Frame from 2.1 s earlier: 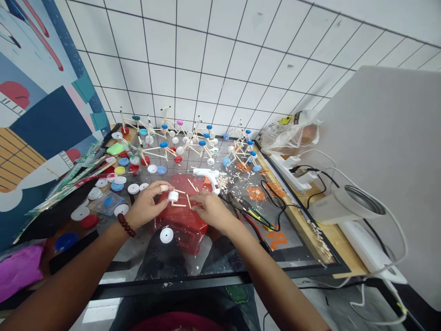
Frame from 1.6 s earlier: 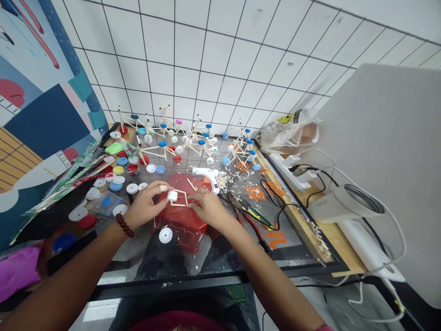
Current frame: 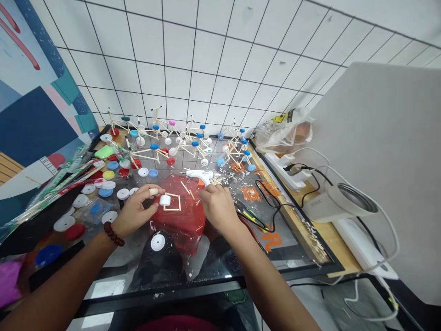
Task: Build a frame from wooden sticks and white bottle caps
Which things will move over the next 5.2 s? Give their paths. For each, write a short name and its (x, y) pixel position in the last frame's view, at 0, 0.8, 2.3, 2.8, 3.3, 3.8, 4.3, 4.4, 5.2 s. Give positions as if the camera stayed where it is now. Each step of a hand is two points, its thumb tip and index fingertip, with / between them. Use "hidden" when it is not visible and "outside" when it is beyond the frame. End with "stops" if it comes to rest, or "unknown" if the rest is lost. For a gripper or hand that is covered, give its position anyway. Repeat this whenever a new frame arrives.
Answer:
right hand: (204, 199)/(197, 198) (189, 208)/(180, 206) (185, 209)/(180, 203) (177, 211)/(173, 208) (176, 211)/(172, 210) (175, 211)/(173, 212) (189, 208)/(183, 200) (186, 207)/(181, 202) (185, 207)/(181, 203)

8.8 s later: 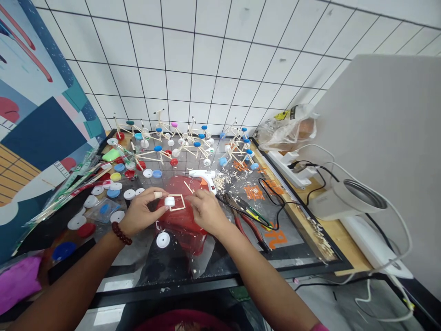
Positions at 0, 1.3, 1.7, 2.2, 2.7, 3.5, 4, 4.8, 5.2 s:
white hot glue gun: (205, 177) (205, 183) (201, 186) (200, 187) (201, 187) (201, 188) (204, 186) (204, 194) (205, 193)
right hand: (197, 203)/(188, 198) (209, 192)/(209, 188) (207, 195)/(208, 190) (207, 196)/(208, 189) (208, 195)/(209, 188) (207, 195)/(208, 192) (211, 194)/(211, 191) (211, 199)/(211, 196) (211, 198)/(213, 195)

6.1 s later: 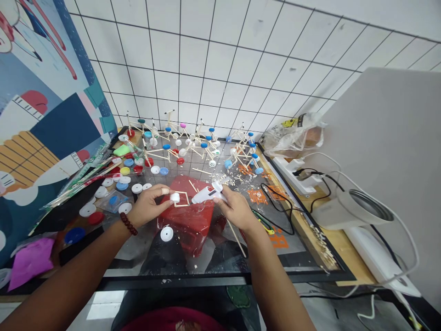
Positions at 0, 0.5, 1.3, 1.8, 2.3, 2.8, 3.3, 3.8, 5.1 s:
white hot glue gun: (208, 193) (210, 193) (213, 186) (209, 167) (204, 169) stops
right hand: (214, 198)/(216, 195) (215, 198)/(216, 195) (218, 193)/(216, 188) (211, 176)/(212, 168) (211, 182)/(212, 172) (201, 199)/(192, 197) (200, 203)/(189, 202) stops

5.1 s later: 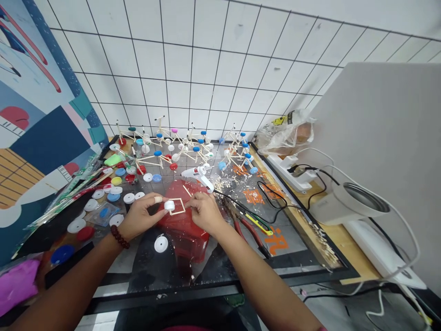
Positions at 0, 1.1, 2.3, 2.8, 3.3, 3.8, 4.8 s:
flat white cap with hole: (161, 244) (161, 244) (161, 244) (161, 244) (161, 244) (161, 244) (174, 219)
left hand: (168, 209)/(170, 202) (168, 209)/(170, 202) (167, 209)/(170, 202) (165, 207)/(167, 197) (155, 197)/(158, 193) (152, 197)/(155, 199) (161, 217)/(170, 209)
right hand: (194, 208)/(184, 209) (196, 209)/(183, 209) (196, 209)/(183, 207) (197, 204)/(187, 199) (193, 196)/(189, 197) (191, 201)/(193, 205) (165, 228)/(162, 218)

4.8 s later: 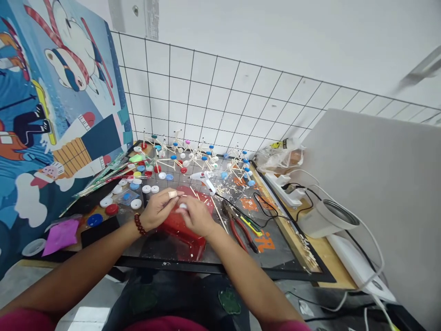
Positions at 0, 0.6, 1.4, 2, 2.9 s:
flat white cap with hole: (183, 207) (188, 200) (186, 204) (165, 186) (163, 189)
left hand: (176, 199)/(183, 195) (185, 211)/(186, 195) (186, 216)/(187, 208) (165, 184)/(166, 189) (167, 190)/(169, 190)
right hand: (177, 210)/(175, 204) (183, 205)/(184, 194) (178, 210)/(183, 196) (184, 215)/(181, 213) (173, 233)/(186, 225)

